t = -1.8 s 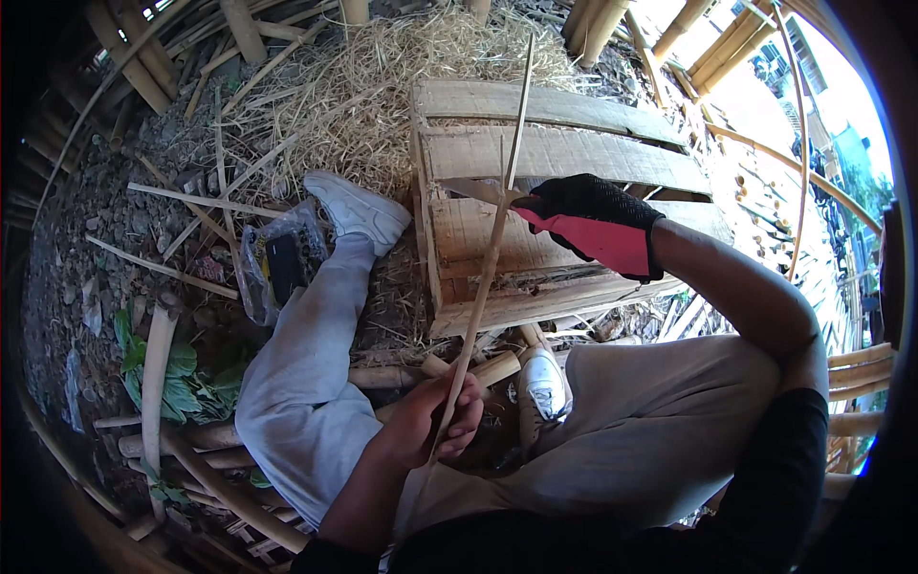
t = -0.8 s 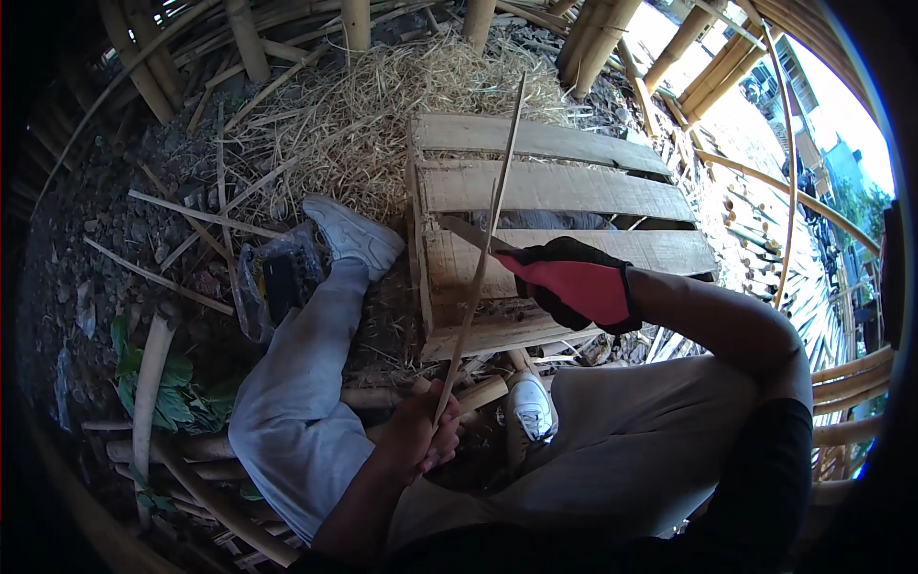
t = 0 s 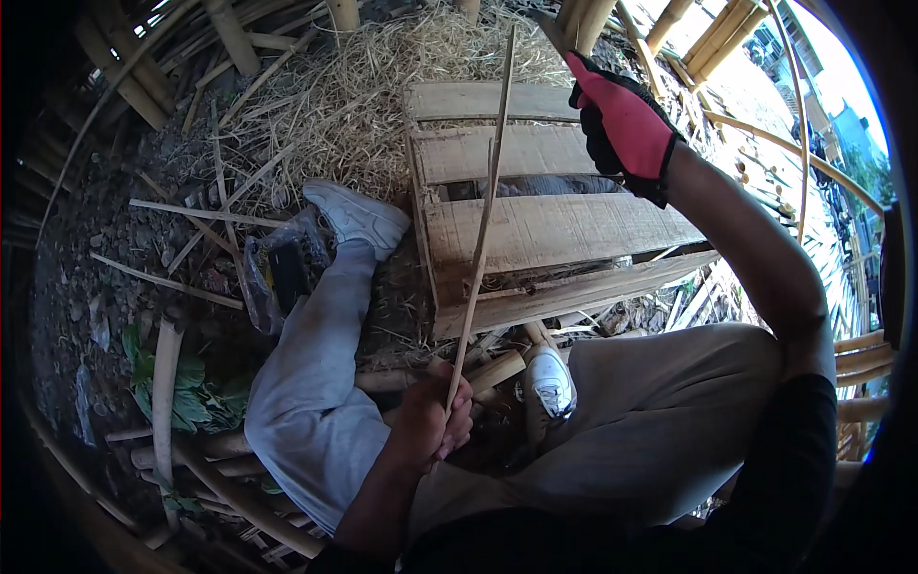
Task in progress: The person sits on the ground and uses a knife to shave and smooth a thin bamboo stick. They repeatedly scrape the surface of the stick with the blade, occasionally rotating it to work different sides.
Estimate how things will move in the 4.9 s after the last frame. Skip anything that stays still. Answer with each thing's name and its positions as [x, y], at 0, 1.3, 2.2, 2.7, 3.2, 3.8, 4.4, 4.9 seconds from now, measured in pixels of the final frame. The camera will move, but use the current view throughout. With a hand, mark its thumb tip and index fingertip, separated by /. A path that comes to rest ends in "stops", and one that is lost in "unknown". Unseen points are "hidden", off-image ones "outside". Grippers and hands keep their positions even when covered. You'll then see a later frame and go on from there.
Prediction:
thin bamboo stick: [476, 276] [493, 265] [490, 264] [488, 261] [475, 257] [502, 259] [491, 256] [492, 265]
small knife: [562, 46] [547, 81] [608, 39] [515, 149] [503, 163] [525, 160] [512, 151] [506, 148]
left hand: [438, 361]/[456, 406] [445, 384]/[455, 430] [442, 375]/[455, 423] [443, 368]/[454, 417] [432, 375]/[449, 424] [447, 379]/[457, 425] [447, 372]/[457, 419] [457, 388]/[456, 347]
right hand: [553, 109]/[561, 144] [570, 110]/[570, 133] [601, 75]/[600, 103] [542, 145]/[573, 179] [558, 138]/[568, 164] [554, 160]/[591, 191] [534, 169]/[547, 155] [523, 165]/[544, 166]

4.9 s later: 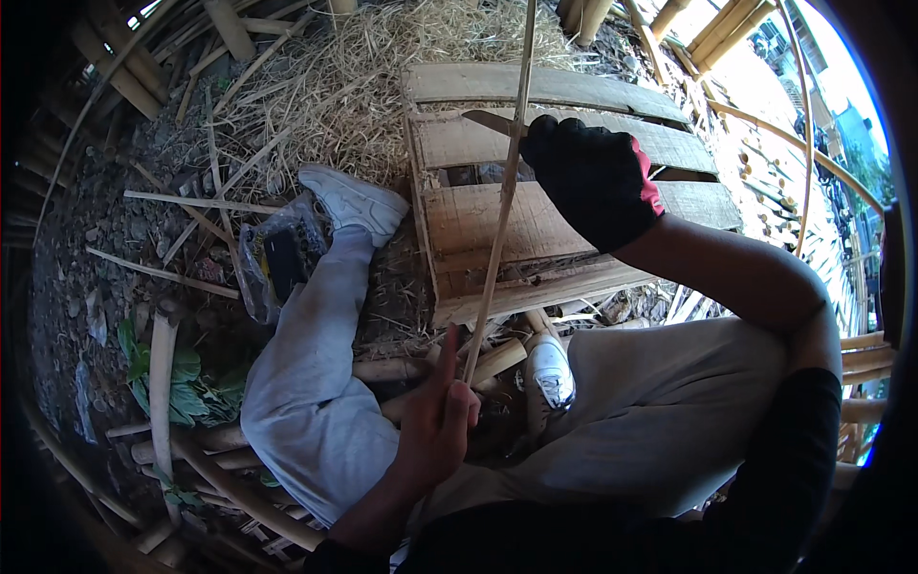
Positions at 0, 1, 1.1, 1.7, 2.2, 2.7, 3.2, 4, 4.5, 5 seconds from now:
thin bamboo stick: [496, 251] [495, 255] [496, 255] [504, 243] [499, 243] [499, 237] [514, 252] [492, 272] [491, 274] [485, 279]
small knife: [512, 128] [508, 130] [508, 130] [524, 130] [518, 128] [516, 113] [543, 66] [525, 112] [527, 110] [519, 109]
left hand: [459, 380]/[458, 336] [470, 391]/[466, 335] [470, 391]/[466, 335] [481, 383]/[476, 333] [476, 388]/[473, 332] [470, 382]/[469, 330] [481, 388]/[476, 389] [538, 192]/[522, 180] [532, 185]/[514, 177] [547, 187]/[517, 191]
right hand: [530, 146]/[552, 148] [544, 149]/[526, 139] [543, 149]/[525, 139] [541, 141]/[557, 131] [533, 144]/[544, 140] [537, 120]/[556, 134] [519, 76]/[514, 96] [523, 133]/[522, 151] [528, 139]/[520, 152] [523, 141]/[519, 157]

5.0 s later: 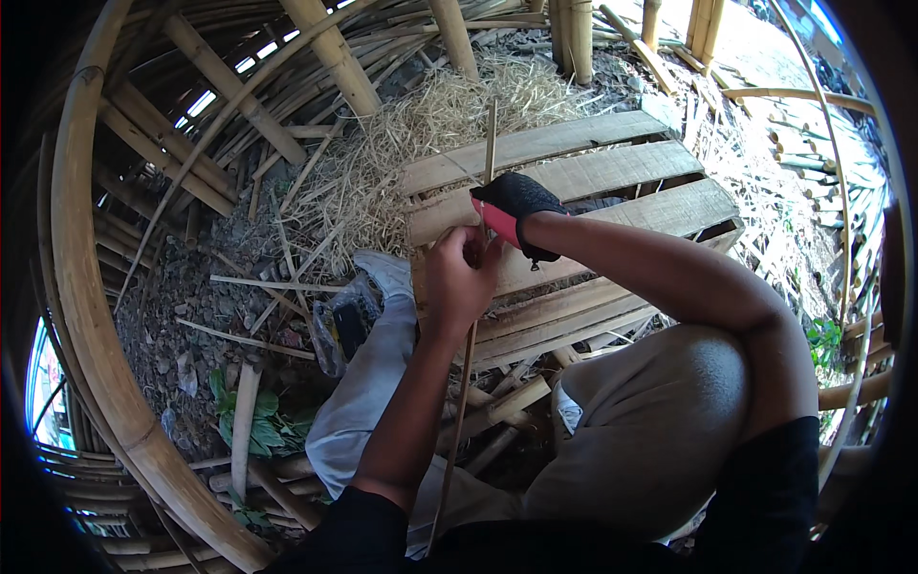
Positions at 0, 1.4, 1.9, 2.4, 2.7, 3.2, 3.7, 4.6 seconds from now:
left hand: [502, 240]/[482, 249] [491, 256]/[484, 244] [491, 259]/[485, 241] [490, 257]/[489, 242] [492, 256]/[487, 242] [489, 255]/[484, 243] [486, 261]/[491, 230] [488, 260]/[492, 242]
right hand: [487, 207]/[493, 220] [474, 198]/[495, 213] [469, 204]/[486, 205] [476, 198]/[493, 210] stops

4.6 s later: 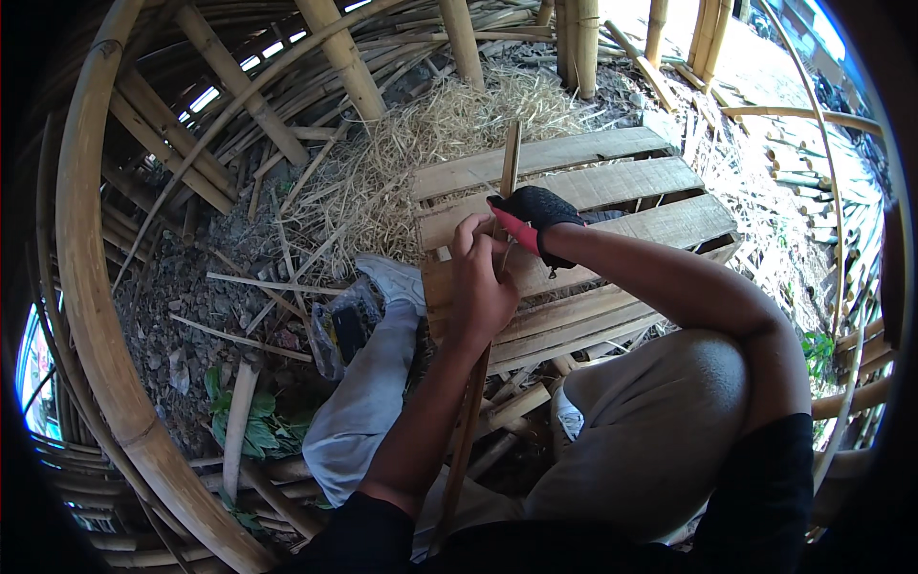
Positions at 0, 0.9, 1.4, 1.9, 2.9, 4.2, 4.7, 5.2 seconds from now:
left hand: [497, 267]/[501, 250] [498, 264]/[500, 255] [506, 264]/[505, 267] [501, 262]/[504, 261] [508, 260]/[509, 259] [515, 271]/[511, 276] [524, 273]/[513, 268] [510, 271]/[515, 261]

